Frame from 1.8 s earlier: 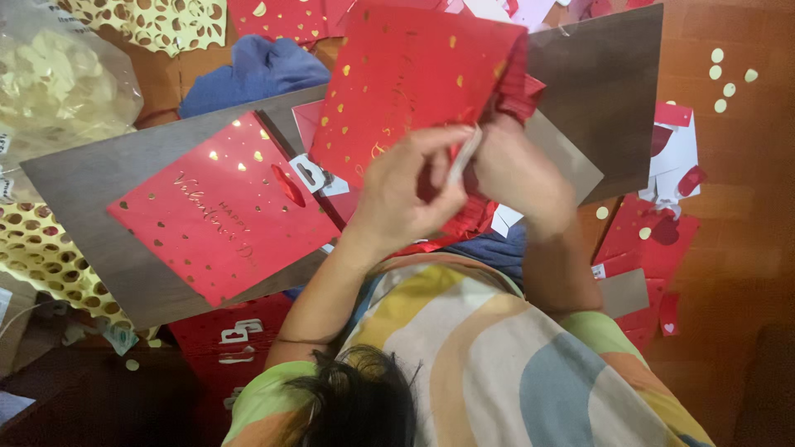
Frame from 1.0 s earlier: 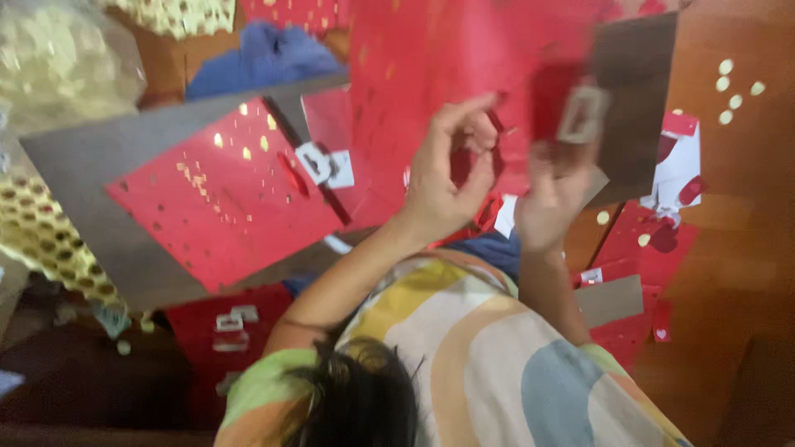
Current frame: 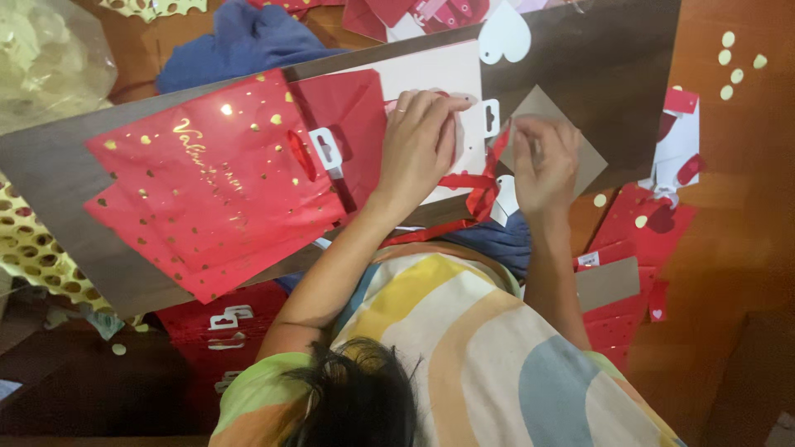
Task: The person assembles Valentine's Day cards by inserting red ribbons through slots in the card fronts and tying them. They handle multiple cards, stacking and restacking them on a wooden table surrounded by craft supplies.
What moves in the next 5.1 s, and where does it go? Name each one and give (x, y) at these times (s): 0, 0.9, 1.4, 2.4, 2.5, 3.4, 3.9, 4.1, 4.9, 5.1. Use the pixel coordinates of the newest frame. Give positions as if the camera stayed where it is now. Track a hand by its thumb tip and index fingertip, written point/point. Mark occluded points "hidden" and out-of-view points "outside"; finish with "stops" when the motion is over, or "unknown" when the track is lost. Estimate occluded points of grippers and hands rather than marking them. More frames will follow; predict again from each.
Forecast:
white 'Packed with Love' gift bag: (385, 124) (391, 112) (391, 112) (391, 107) (390, 109) (405, 107) (414, 111) (387, 112) stops
red ribbon: (487, 168) (519, 144) (484, 130) (478, 126) (477, 127) (482, 91) (460, 65) (461, 111) (461, 133) (456, 133)
left hand: (453, 120)/(466, 102) (480, 142)/(487, 77) (450, 122)/(447, 85) (463, 132)/(463, 115) (466, 132)/(463, 114) (416, 72)/(408, 74) (415, 41)/(405, 45) (441, 45)/(436, 40) (466, 83)/(462, 79) (472, 83)/(458, 82)
right hand: (516, 136)/(515, 126) (550, 105)/(548, 102) (477, 124)/(480, 119) (482, 131)/(482, 125) (480, 131)/(481, 126) (485, 128)/(488, 90) (483, 142)/(465, 117) (481, 147)/(456, 138) (484, 88)/(478, 68) (482, 86)/(478, 73)

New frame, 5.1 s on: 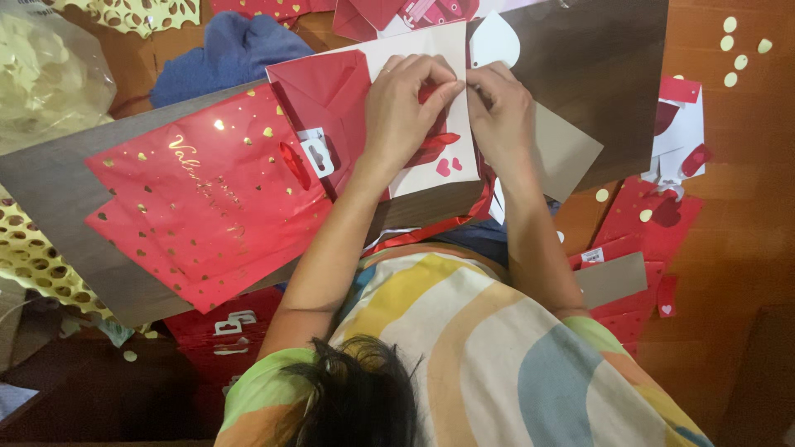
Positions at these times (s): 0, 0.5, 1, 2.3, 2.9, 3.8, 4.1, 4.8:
white 'Packed with Love' gift bag: (370, 118) (370, 116) (375, 115) (433, 138) (541, 186) (361, 110) (357, 105) (361, 98)
red ribbon: (437, 140) (501, 75) (511, 74) (457, 138) hidden hidden hidden hidden
left hand: (459, 86)/(445, 86) (424, 55)/(443, 56) (495, 125)/(467, 66) (441, 140)/(466, 72) (390, 254)/(397, 273) (472, 140)/(458, 59) (462, 125)/(441, 93) (455, 124)/(433, 102)
right hand: (470, 89)/(465, 76) (550, 75)/(545, 73) (557, 76)/(551, 69) (544, 162)/(555, 102) (581, 139)/(605, 122) (494, 141)/(482, 121) (519, 143)/(516, 140) (410, 237)/(406, 217)

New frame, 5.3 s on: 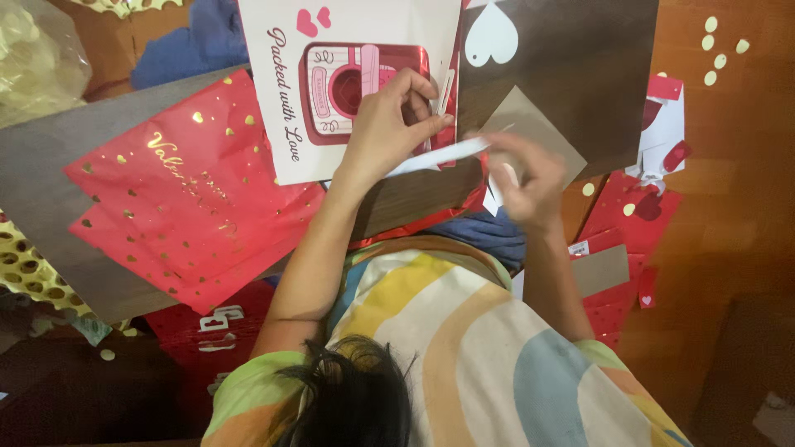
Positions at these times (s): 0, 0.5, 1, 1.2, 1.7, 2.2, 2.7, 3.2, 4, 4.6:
white 'Packed with Love' gift bag: (352, 89) (353, 91) (356, 92) (359, 96) (363, 97) (364, 97) (357, 98) (368, 101) (360, 104) (363, 113)
white ribbon: (435, 156) (508, 127) (489, 136) (506, 156) (462, 198) (463, 199) (461, 196) (443, 103) (427, 123) (434, 125)
left hand: (449, 122)/(427, 98) (457, 117)/(432, 95) (457, 117)/(434, 97) (453, 131)/(438, 107) (436, 130)/(440, 105) (435, 128)/(446, 110) (440, 126)/(437, 115) (409, 85)/(398, 85) (429, 59)/(423, 51) (433, 55)/(441, 54)
right hand: (491, 160)/(487, 140) (616, 74)/(605, 67) (568, 65)/(563, 53) (505, 90)/(509, 71) (460, 143)/(461, 144) (453, 141)/(450, 139) (450, 129)/(452, 116) (469, 115)/(499, 72) (449, 150)/(440, 150) (477, 154)/(459, 155)

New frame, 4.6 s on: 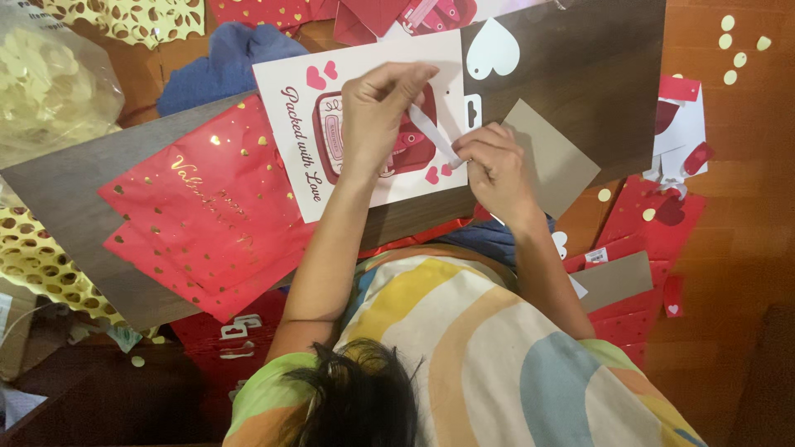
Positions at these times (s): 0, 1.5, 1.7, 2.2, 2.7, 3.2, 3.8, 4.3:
white 'Packed with Love' gift bag: (366, 124) (364, 132) (366, 132) (368, 125) (360, 115) (360, 108) (129, 212) (156, 226)
white ribbon: (432, 134) (423, 165) (428, 161) (503, 78) (479, 132) (434, 81) (138, 188) (167, 200)
left hand: (430, 67)/(439, 65) (441, 110)/(422, 75) (442, 99)/(428, 75) (474, 107)/(445, 58) (455, 124)/(447, 58) (437, 159)/(433, 126) (188, 252)/(162, 246) (126, 223)/(113, 217)
right hand: (479, 160)/(461, 162) (454, 105)/(450, 98) (471, 99)/(470, 95) (563, 69)/(560, 64) (497, 109)/(492, 105) (451, 193)/(458, 171) (247, 221)/(231, 200) (245, 227)/(224, 204)

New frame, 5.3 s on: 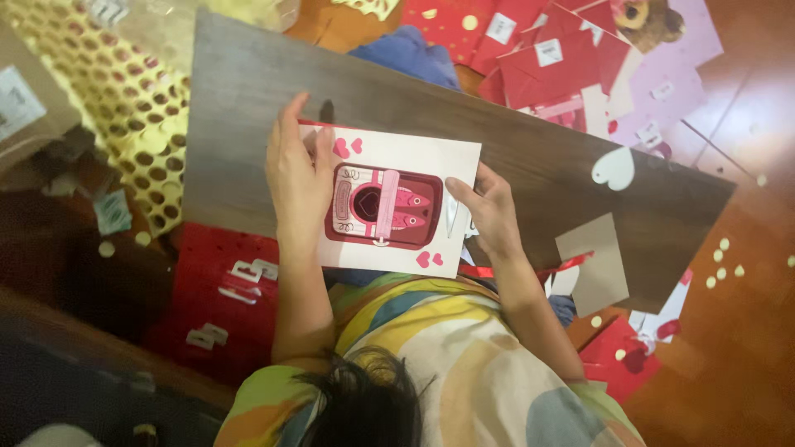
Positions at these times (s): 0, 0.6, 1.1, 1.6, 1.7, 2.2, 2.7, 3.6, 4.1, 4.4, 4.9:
red Valentine's gift bag with gold hearts: (320, 124) (543, 198) (598, 156) (586, 127) stops
red Valentine's gift bag with gold hearts: hidden (548, 192) (599, 145) (593, 98) stops
white 'Packed with Love' gift bag: (391, 202) (531, 215) (555, 226) (548, 209) stops
white ribbon: (452, 214) hidden hidden hidden hidden hidden hidden hidden hidden hidden (638, 225)
stack of folded red and white gift bags: (559, 72) (559, 72) (559, 72) (559, 72) (559, 72) (559, 72) (562, 85) (537, 114) (535, 105) (560, 82) (651, 36)
left hand: (329, 129)/(302, 92) (495, 188)/(487, 152) (564, 127)/(578, 93) (615, 155)/(660, 111) (615, 146)/(669, 96) (628, 76)/(705, 20) (581, 102)/(671, 41) (582, 47)/outside (580, 40)/(554, 7) (607, 17)/outside outside
right hand: (450, 184)/(447, 163) (597, 234)/(646, 225) (626, 202)/(705, 166) (611, 162)/(655, 114) (615, 155)/(659, 105) (628, 99)/(691, 35) (619, 83)/(659, 48) (607, 98)/(678, 83) (626, 73)/(637, 63) (671, 35)/(687, 11) outside

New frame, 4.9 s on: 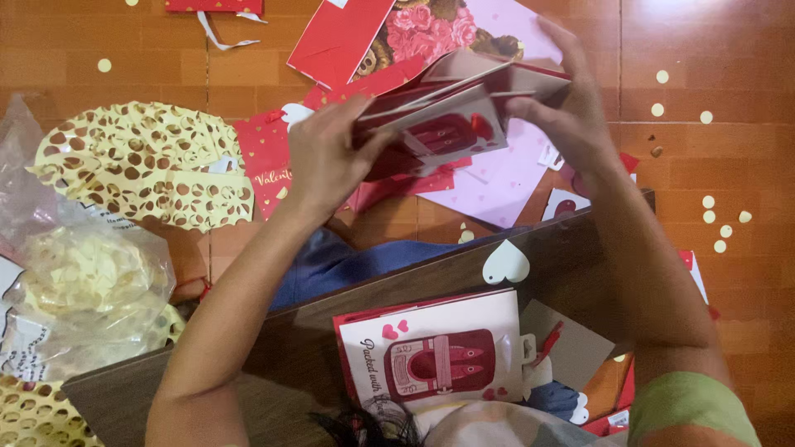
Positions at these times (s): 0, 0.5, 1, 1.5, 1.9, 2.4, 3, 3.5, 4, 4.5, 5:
stack of folded red and white gift bags: (447, 118) (451, 126) (425, 143) (422, 165) (411, 172) (414, 155) (424, 137) (446, 143) (439, 144) (460, 130) (460, 140)
folded red and white gift bag: hidden hidden (430, 90) (417, 97) (410, 83) hidden hidden hidden hidden hidden hidden
left hand: (391, 133)/(374, 107) (438, 147)/(450, 107) (417, 144)/(400, 86) (390, 109)/(390, 112) (357, 115)/(359, 91) (394, 141)/(404, 115) (395, 176)/(400, 128) (389, 166)/(389, 136) (391, 162)/(398, 131) (390, 159)/(397, 142) (383, 172)/(391, 156)
right hand: (508, 110)/(530, 41) (453, 165)/(464, 70) (441, 175)/(450, 110) (438, 166)/(451, 104) (445, 165)/(458, 139) (442, 152)/(460, 117) (452, 131)/(471, 103) (521, 83)/(520, 78) (469, 108)/(465, 102) (548, 92)/(632, 30) (548, 75)/(577, 22)

